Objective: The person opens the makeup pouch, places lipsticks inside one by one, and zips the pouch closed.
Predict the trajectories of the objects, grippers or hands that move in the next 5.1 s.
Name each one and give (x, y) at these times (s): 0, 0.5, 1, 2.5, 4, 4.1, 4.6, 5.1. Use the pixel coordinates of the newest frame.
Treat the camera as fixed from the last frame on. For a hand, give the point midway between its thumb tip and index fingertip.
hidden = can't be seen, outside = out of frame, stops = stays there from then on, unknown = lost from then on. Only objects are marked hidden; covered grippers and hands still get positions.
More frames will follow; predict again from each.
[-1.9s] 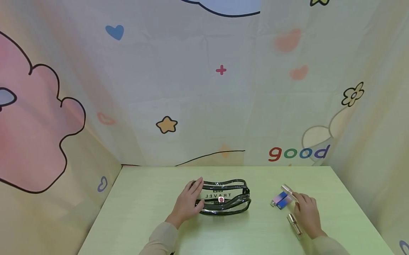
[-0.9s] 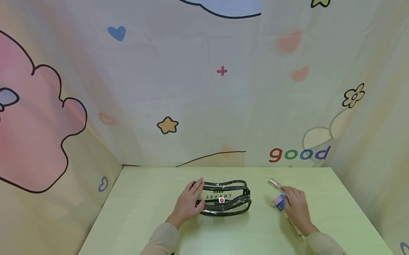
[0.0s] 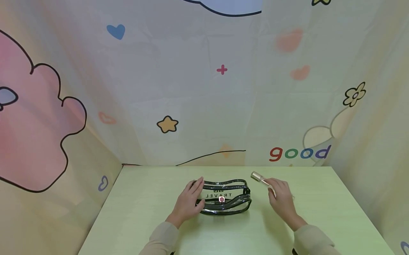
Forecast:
gold lipstick tube: (261, 180) (246, 180) (234, 185) (219, 194) (225, 196) stops
right hand: (265, 180) (252, 180) (239, 183) (226, 189) (230, 191) stops

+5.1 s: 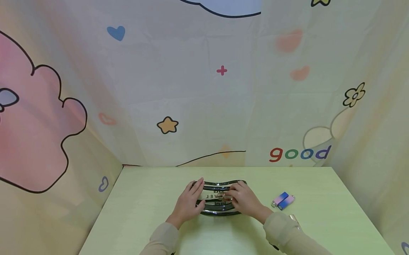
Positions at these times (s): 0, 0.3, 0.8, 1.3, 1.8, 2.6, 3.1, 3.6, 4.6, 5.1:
right hand: (230, 191) (230, 191) (231, 191) (230, 191) (230, 191) (230, 192) (229, 192) (231, 188) (252, 179) (264, 182)

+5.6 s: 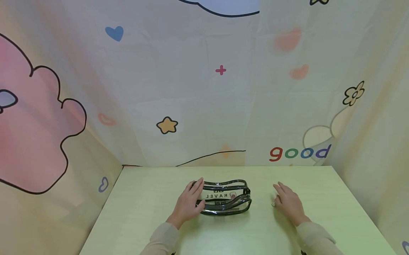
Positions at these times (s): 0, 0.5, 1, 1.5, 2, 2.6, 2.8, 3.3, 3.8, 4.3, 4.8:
blue and pink lipstick: (286, 202) (286, 202) (286, 202) (286, 203) (287, 207) (287, 207) (287, 206) (284, 198) (274, 191) (267, 187) (256, 183)
right hand: (272, 186) (282, 192) (284, 196) (284, 197) (286, 201) (286, 202) (286, 202) (283, 193) (274, 187) (268, 184) (258, 180)

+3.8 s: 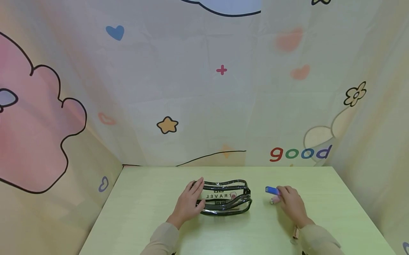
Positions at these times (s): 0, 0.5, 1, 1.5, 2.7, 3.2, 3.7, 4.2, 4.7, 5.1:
blue and pink lipstick: (275, 191) (268, 188) (257, 184) (246, 183) (228, 187) (223, 190) (230, 196) (215, 201) stops
right hand: (275, 187) (268, 184) (258, 180) (248, 179) (231, 182) (228, 185) (229, 188) stops

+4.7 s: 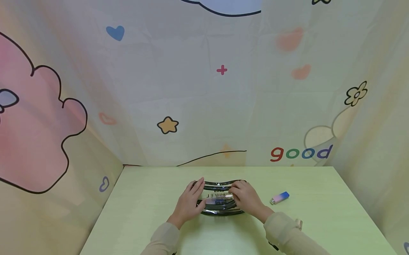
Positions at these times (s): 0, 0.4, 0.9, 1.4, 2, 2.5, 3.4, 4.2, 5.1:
right hand: (231, 189) (231, 188) (235, 187) (242, 185) (251, 183) (260, 185) (270, 189) (274, 194) (276, 198)

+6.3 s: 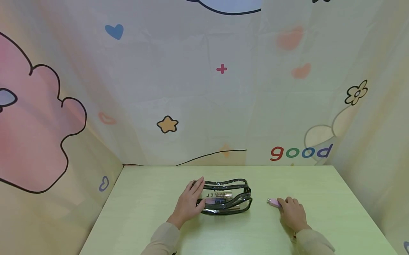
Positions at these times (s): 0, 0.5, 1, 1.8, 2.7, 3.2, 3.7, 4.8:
blue and pink lipstick with silver end: (277, 203) (274, 201) (271, 195) (266, 186) (255, 181) (249, 181) (240, 182) (225, 187)
right hand: (276, 199) (275, 197) (272, 192) (267, 184) (257, 179) (250, 178) (242, 179) (230, 184)

